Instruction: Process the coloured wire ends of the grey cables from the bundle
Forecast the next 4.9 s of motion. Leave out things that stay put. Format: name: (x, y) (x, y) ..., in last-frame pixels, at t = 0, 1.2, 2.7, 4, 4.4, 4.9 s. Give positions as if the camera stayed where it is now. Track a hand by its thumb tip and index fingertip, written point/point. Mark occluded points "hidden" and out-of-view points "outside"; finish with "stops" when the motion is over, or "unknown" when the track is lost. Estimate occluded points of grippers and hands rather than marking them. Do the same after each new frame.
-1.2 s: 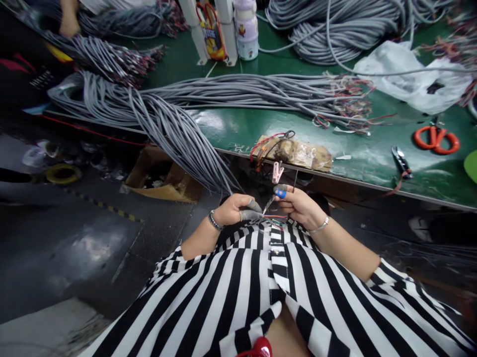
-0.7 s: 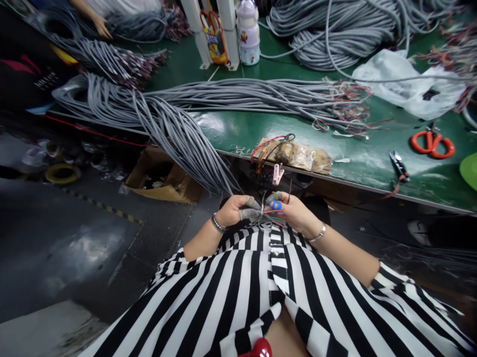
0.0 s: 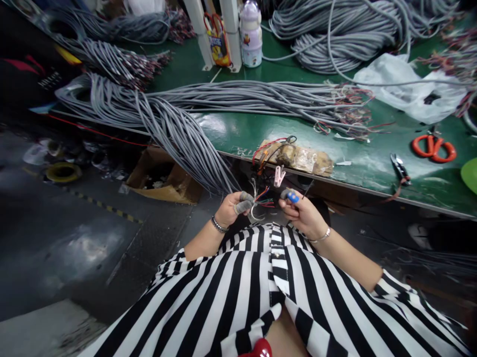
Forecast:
grey cable with coloured wire ends: (247, 205) (259, 190) (256, 219) (264, 203) (258, 218) (258, 207)
thin black stick: (307, 189) hidden hidden hidden (302, 181) (295, 198)
left hand: (251, 204)/(251, 204) (266, 191)/(264, 188) (264, 221)/(262, 219) (272, 204)/(270, 203) (264, 219)/(262, 217) (257, 210)/(261, 203)
right hand: (288, 195)/(287, 199) (284, 174)/(278, 187) (293, 171)/(284, 186) (284, 168)/(275, 174) (290, 179)/(283, 188) (277, 204)/(279, 207)

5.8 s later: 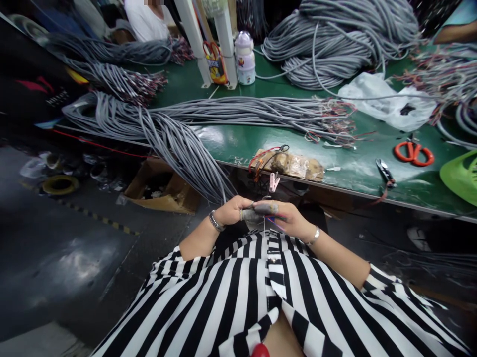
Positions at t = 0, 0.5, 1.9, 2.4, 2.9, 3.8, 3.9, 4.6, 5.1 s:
thin black stick: (300, 196) (305, 183) hidden hidden hidden hidden hidden (355, 155) (352, 154)
left hand: (258, 217)/(259, 219) (258, 220)/(256, 223) (262, 205)/(258, 210) (255, 213)/(253, 216) (262, 207)/(259, 211) (258, 221)/(255, 224) (253, 217)/(253, 218) (261, 136)/(262, 135) (277, 135)/(273, 132)
right hand: (267, 221)/(256, 213) (287, 189)/(288, 199) (288, 171)/(277, 187) (279, 173)/(271, 185) (281, 170)/(270, 184) (284, 175)/(274, 189) (284, 179)/(276, 191) (334, 153)/(321, 160) (324, 160)/(317, 161)

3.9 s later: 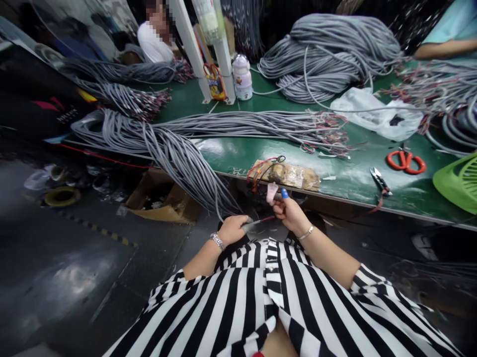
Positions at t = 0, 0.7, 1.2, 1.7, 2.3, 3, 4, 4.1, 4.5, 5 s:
grey cable with coloured wire ends: hidden hidden (265, 138) (281, 215) (232, 226) (243, 225) (243, 232) (243, 230) (234, 218) (244, 229)
thin black stick: hidden (347, 165) (345, 164) (344, 168) (330, 188) (270, 209) (270, 210) (270, 209) (268, 213) (277, 214)
left hand: (252, 227)/(252, 227) (258, 147)/(259, 145) (274, 145)/(270, 142) (284, 227)/(275, 219) (234, 228)/(238, 235) (252, 222)/(251, 228) (246, 233)/(249, 239) (245, 230)/(249, 237) (234, 213)/(240, 223) (243, 228)/(249, 237)
right hand: (281, 188)/(274, 200) (327, 163)/(316, 169) (318, 169)/(312, 170) (317, 172)/(314, 172) (301, 191)/(296, 189) (247, 222)/(253, 213) (255, 227)/(253, 218) (253, 222)/(254, 216) (250, 226)/(252, 224) (253, 222)/(252, 217)

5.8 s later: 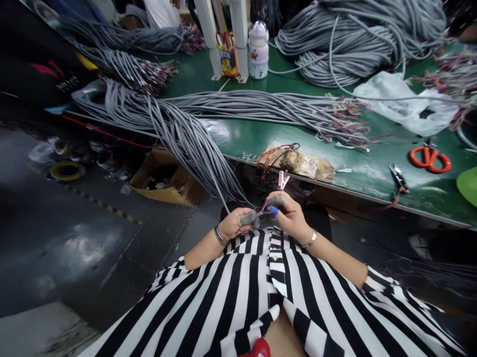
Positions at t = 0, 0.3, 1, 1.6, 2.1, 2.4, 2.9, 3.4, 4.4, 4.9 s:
grey cable with coloured wire ends: (252, 217) (254, 222) (253, 218) (250, 208) (255, 212) (255, 214) (256, 219) (259, 220) (256, 220) (259, 202)
thin black stick: hidden hidden (283, 199) (281, 202) hidden hidden hidden (292, 204) hidden hidden
left hand: (256, 215)/(254, 224) (260, 220)/(255, 229) (252, 217)/(254, 225) (252, 206)/(254, 216) (258, 212)/(258, 219) (259, 212)/(259, 218) (258, 219)/(259, 227) (264, 223)/(264, 226) (260, 220)/(262, 224) (264, 202)/(265, 204)
right hand: (271, 208)/(268, 209) (273, 209)/(270, 208) (269, 214)/(268, 217) (265, 211)/(267, 213) (272, 209)/(263, 204) (277, 213)/(264, 202) (269, 221)/(268, 222) (285, 210)/(283, 221) (272, 216)/(268, 219) (292, 178)/(281, 190)

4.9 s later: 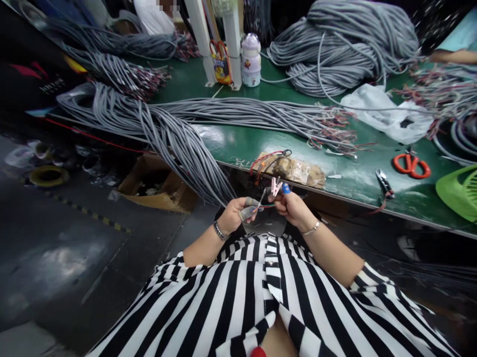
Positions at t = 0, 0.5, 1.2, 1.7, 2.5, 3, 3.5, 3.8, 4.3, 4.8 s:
grey cable with coloured wire ends: (252, 209) (261, 202) (263, 204) (255, 221) (261, 204) (260, 208) (253, 223) (250, 227) (255, 212) (259, 212)
thin black stick: hidden hidden hidden hidden hidden hidden (280, 203) (304, 195) hidden hidden
left hand: (257, 209)/(258, 210) (268, 200)/(265, 205) (270, 202)/(269, 207) (263, 218)/(260, 220) (269, 200)/(266, 205) (268, 206)/(265, 210) (262, 223)/(258, 226) (259, 226)/(255, 230) (262, 209)/(261, 212) (268, 209)/(266, 212)
right hand: (284, 184)/(274, 197) (284, 173)/(274, 189) (286, 174)/(271, 187) (288, 179)/(276, 191) (283, 174)/(273, 187) (289, 175)/(273, 188) (267, 207)/(270, 216) (280, 199)/(287, 207) (283, 175)/(272, 188) (280, 177)/(272, 187)

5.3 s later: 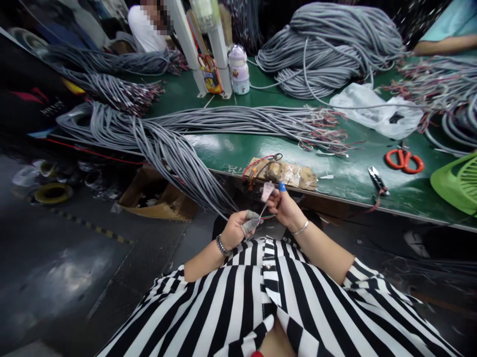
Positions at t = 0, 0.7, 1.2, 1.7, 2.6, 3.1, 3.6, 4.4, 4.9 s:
grey cable with coloured wire ends: hidden hidden hidden (248, 148) (269, 96) (341, 167) (231, 229) (253, 220) (245, 213)
thin black stick: hidden (306, 189) (334, 162) (338, 160) (334, 164) hidden hidden hidden hidden
left hand: (259, 220)/(258, 222) (252, 215)/(253, 206) (247, 145)/(248, 137) (256, 151)/(251, 141) (280, 99)/(276, 109) (350, 171)/(336, 172) (238, 227)/(251, 242) (261, 223)/(260, 214) (251, 211)/(250, 209)
right hand: (279, 179)/(272, 194) (286, 188)/(281, 195) (314, 159)/(306, 167) stops

